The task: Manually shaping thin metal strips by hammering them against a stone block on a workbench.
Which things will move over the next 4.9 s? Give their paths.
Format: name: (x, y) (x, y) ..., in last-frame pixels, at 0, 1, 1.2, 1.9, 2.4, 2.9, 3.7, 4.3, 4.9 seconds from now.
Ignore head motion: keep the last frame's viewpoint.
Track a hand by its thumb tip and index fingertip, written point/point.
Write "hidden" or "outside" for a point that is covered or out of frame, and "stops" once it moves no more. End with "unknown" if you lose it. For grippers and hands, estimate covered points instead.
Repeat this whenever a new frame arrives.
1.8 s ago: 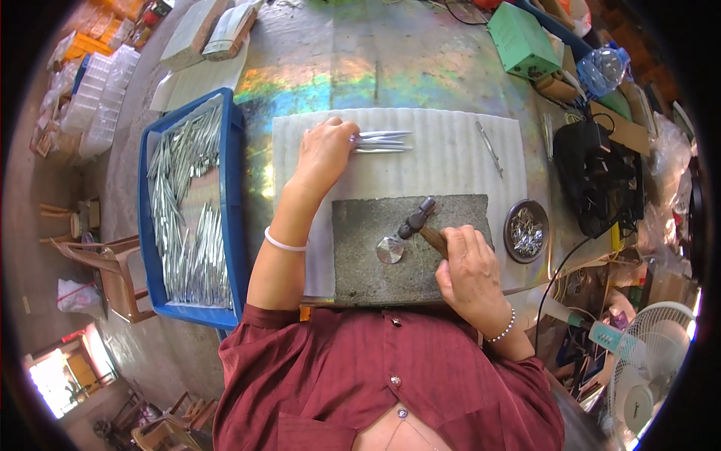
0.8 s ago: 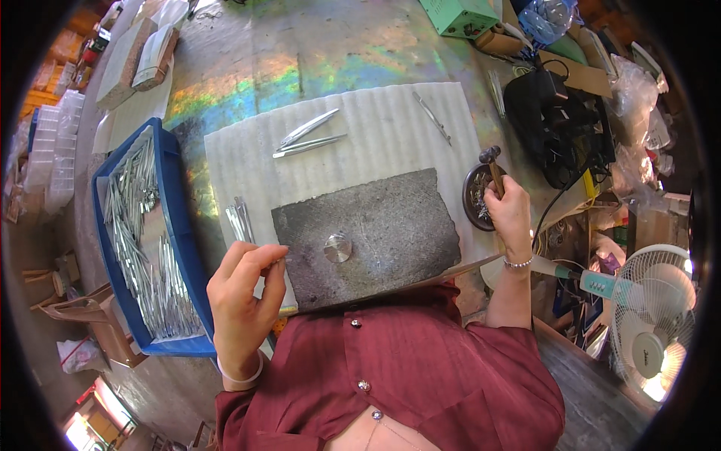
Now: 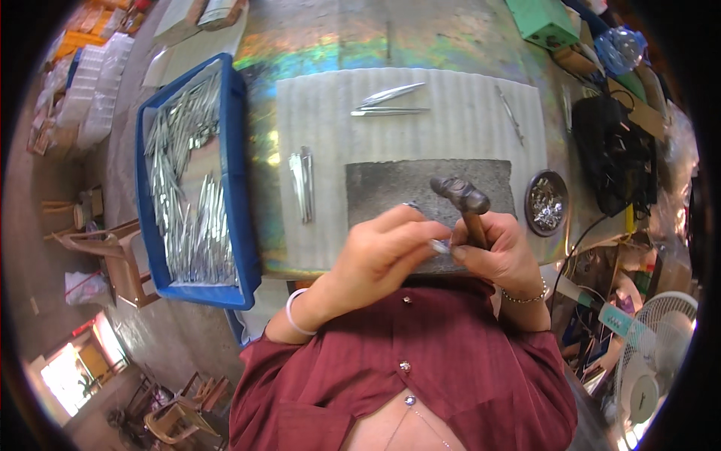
ball-peen hammer with wooden handle: (471, 216) (461, 216) (463, 220) (442, 217) (447, 209) (457, 214) (473, 220) (417, 271) (473, 282)
thin tapered metal strip: (437, 245) (375, 208) (375, 209) (343, 201) (357, 211) (363, 219) (408, 252) (415, 243) (421, 235)
tiny metal insert: (453, 245) (419, 232) (420, 231) hidden hidden hidden hidden hidden hidden
left hand: (421, 245)/(437, 231) (387, 218)/(402, 213) (388, 218)/(402, 213) (362, 209)/(372, 205) (392, 224)/(394, 218) (396, 224)/(399, 222) (398, 239)/(410, 225) (407, 243)/(409, 232) (400, 230)/(413, 227)
right hand: (459, 247)/(458, 239) (430, 236)/(432, 232) (430, 234)/(433, 232) (433, 232)/(437, 203) (435, 235)/(439, 207) (440, 237)/(442, 215) (443, 243)/(440, 222) (423, 271)/(422, 250) (497, 301)/(496, 261)

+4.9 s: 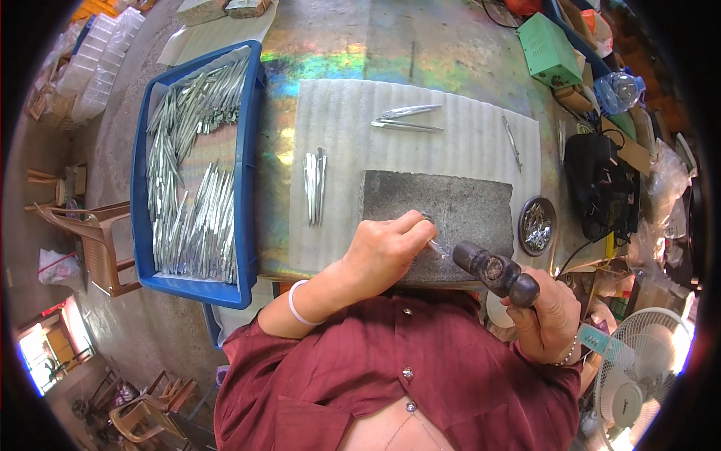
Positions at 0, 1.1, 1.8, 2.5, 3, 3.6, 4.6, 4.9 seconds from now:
ball-peen hammer with wooden handle: (502, 280) (558, 292) (459, 198) stops
thin tapered metal strip: (434, 245) (431, 235) (381, 188) (438, 210) (440, 235) (441, 232) (458, 266) (463, 263)
slim metal compass-like tool: (511, 142) (511, 142) (509, 136) (492, 227) (461, 222) (448, 225) (458, 267) (466, 266)
left hand: (413, 239)/(427, 236) (416, 236)/(425, 236) (406, 203)/(406, 181) (429, 231)/(440, 213) (435, 246)/(438, 232) (441, 244)/(441, 239) (466, 236)/(458, 251) (469, 230)/(462, 249)
right hand: (508, 304)/(515, 265) (538, 313)/(551, 276) (510, 171)/(513, 149) (487, 227)/(485, 220) (450, 237)/(455, 222) (452, 212)/(458, 221) (476, 213)/(478, 229) (479, 215)/(481, 231)

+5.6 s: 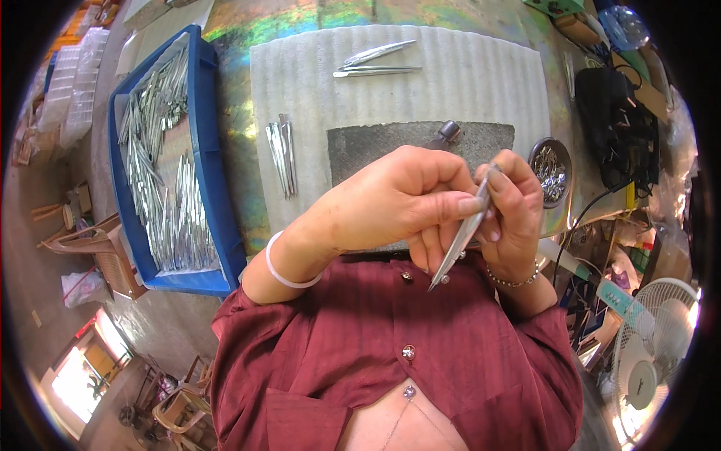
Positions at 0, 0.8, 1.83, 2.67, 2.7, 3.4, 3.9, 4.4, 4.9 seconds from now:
thin tapered metal strip: (465, 229) (471, 225) (408, 163) (388, 248) (385, 249) (375, 236) (374, 233) (281, 214) (278, 154)
slim metal compass-like tool: (463, 237) (468, 233) (536, 100) (520, 86) stops
left hand: (475, 192)/(465, 212) (491, 191)/(475, 211) (420, 155)/(415, 160) (384, 261)/(380, 249) (382, 264)/(379, 250) (373, 248)/(383, 232) (376, 245)/(384, 231) (248, 210)/(258, 200) (281, 139)/(266, 128)
right hand: (494, 169)/(494, 186) (505, 168)/(501, 181) (542, 64)/(536, 75) (397, 226)/(389, 216) (391, 228)/(382, 219) (368, 211)/(373, 216) (365, 203)/(369, 210) (357, 238)/(348, 210) (443, 211)/(439, 195)

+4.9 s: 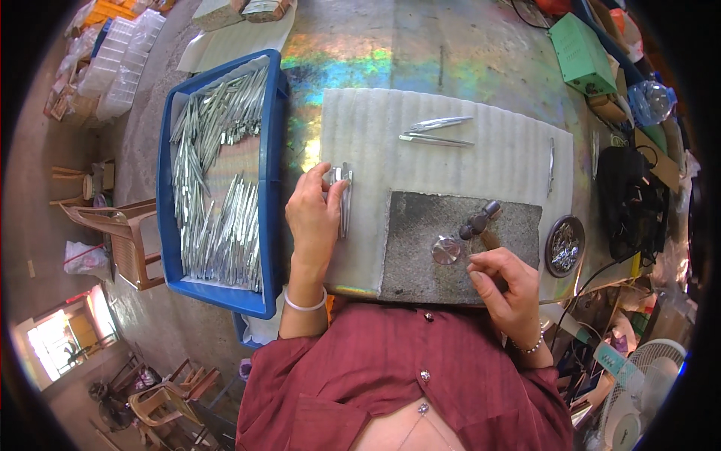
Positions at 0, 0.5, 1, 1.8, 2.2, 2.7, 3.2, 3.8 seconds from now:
ball-peen hammer with wooden handle: (489, 237) (492, 242) (570, 244) (574, 228) (588, 240) (601, 249) (530, 247) (509, 251)
thin tapered metal strip: (442, 123) (449, 121) (448, 103) (392, 267) (412, 255) (384, 245) (430, 244) (433, 246)
tiny metal insert: hidden hidden hidden hidden (569, 244) (575, 245) (487, 272) (460, 267)
left hand: (343, 184)/(329, 170) (424, 123)/(421, 109) (430, 119)/(422, 110) (389, 274)/(384, 259) (422, 263)/(420, 253) (406, 256)/(406, 248) (433, 252)/(446, 249) (430, 247)/(448, 246)
right hand: (477, 275)/(477, 262) (501, 270)/(512, 242) (556, 255)/(566, 247) (569, 241)/(573, 242) (573, 245)/(572, 248) (580, 248)/(585, 245) (495, 268)/(500, 264) (468, 270)/(468, 268)

